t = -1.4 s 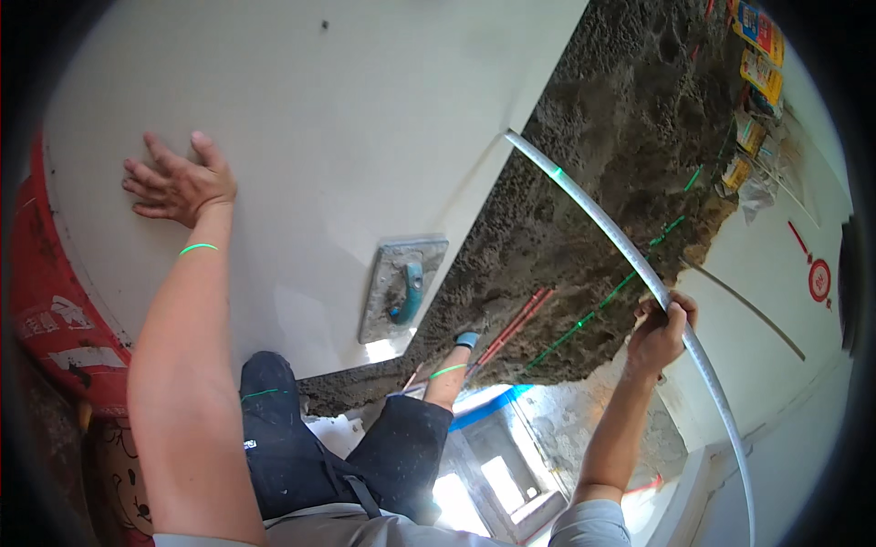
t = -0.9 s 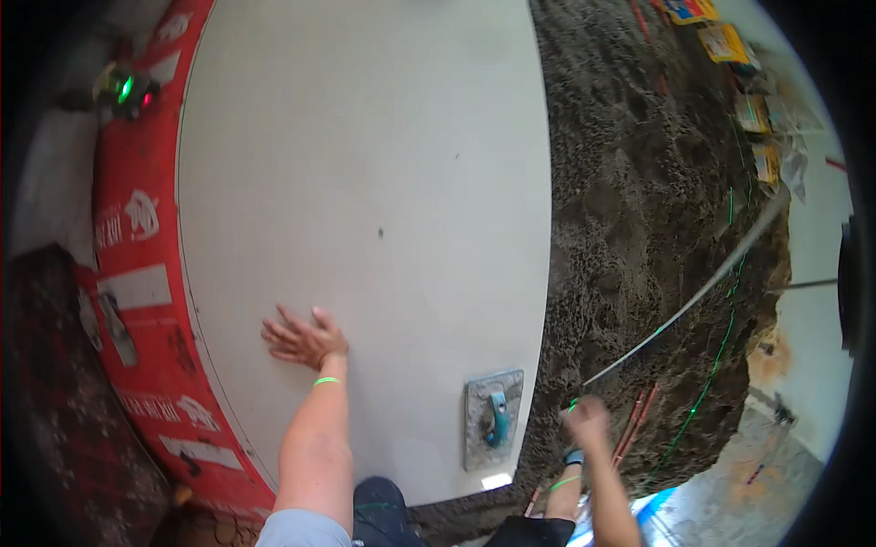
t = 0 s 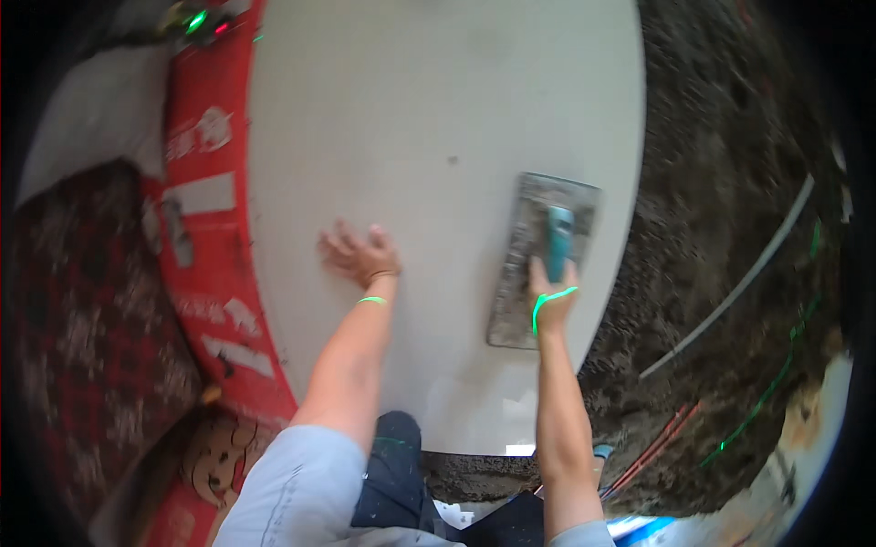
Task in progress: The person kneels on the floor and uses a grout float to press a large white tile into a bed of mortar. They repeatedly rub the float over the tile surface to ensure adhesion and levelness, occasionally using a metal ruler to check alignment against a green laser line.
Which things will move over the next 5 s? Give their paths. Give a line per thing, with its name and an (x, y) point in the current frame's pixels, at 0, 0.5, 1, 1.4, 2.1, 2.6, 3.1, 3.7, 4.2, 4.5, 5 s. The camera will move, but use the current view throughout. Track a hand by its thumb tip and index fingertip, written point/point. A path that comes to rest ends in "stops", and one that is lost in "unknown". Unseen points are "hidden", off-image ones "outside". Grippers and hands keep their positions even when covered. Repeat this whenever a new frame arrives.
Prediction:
grout float with teal handle: (546, 260) (515, 301) (521, 301) (489, 330) (399, 332) (408, 307) (468, 302) (469, 302) (475, 299) stops
left hand: (375, 232)/(336, 223) (380, 223)/(335, 216) (315, 181)/(267, 180) (315, 283)/(274, 286) (315, 288)/(275, 289) (316, 287)/(276, 288) (304, 211)/(267, 206) (318, 281)/(279, 275) (386, 513)/(399, 526) (360, 381)/(336, 350) (318, 318)/(282, 314)
right hand: (537, 270)/(549, 266) (518, 295)/(527, 301) (531, 290)/(537, 294) (489, 327)/(498, 328) (402, 355)/(415, 354) (406, 309)/(419, 303) (462, 279)/(479, 281) (465, 277)/(483, 280) (472, 267)/(492, 270) (471, 264)/(492, 264) (467, 260)/(489, 259)

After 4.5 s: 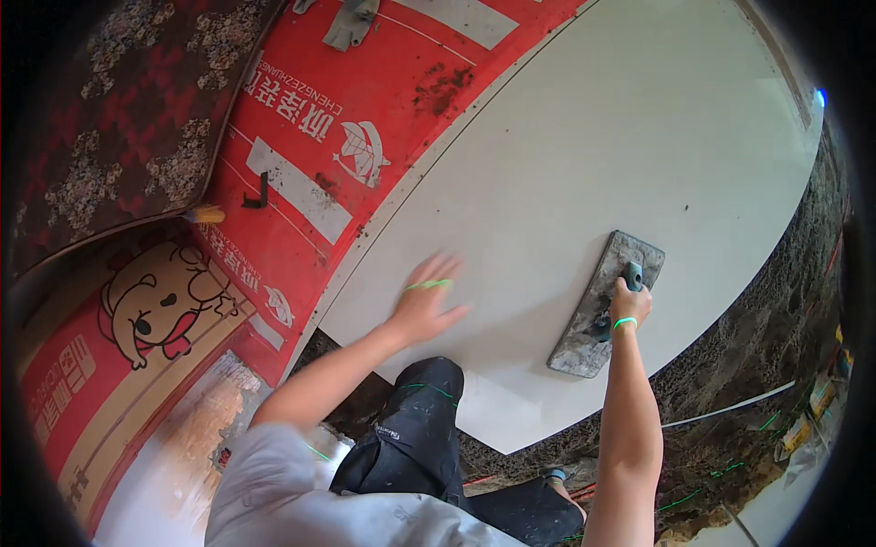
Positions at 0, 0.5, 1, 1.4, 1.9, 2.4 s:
grout float with teal handle: (608, 305) (603, 302) (525, 385) (530, 379) (520, 371) (509, 373)
left hand: (465, 311)/(456, 263) (451, 217)/(412, 182) (377, 311)/(343, 291) (380, 311)/(347, 289) (348, 364)/(319, 349) (401, 491)/(396, 481)
right hand: (623, 279)/(629, 289) (621, 274)/(628, 284) (525, 373)/(536, 373) (536, 363)/(547, 362) (523, 360)/(537, 357) (506, 355)/(525, 347)

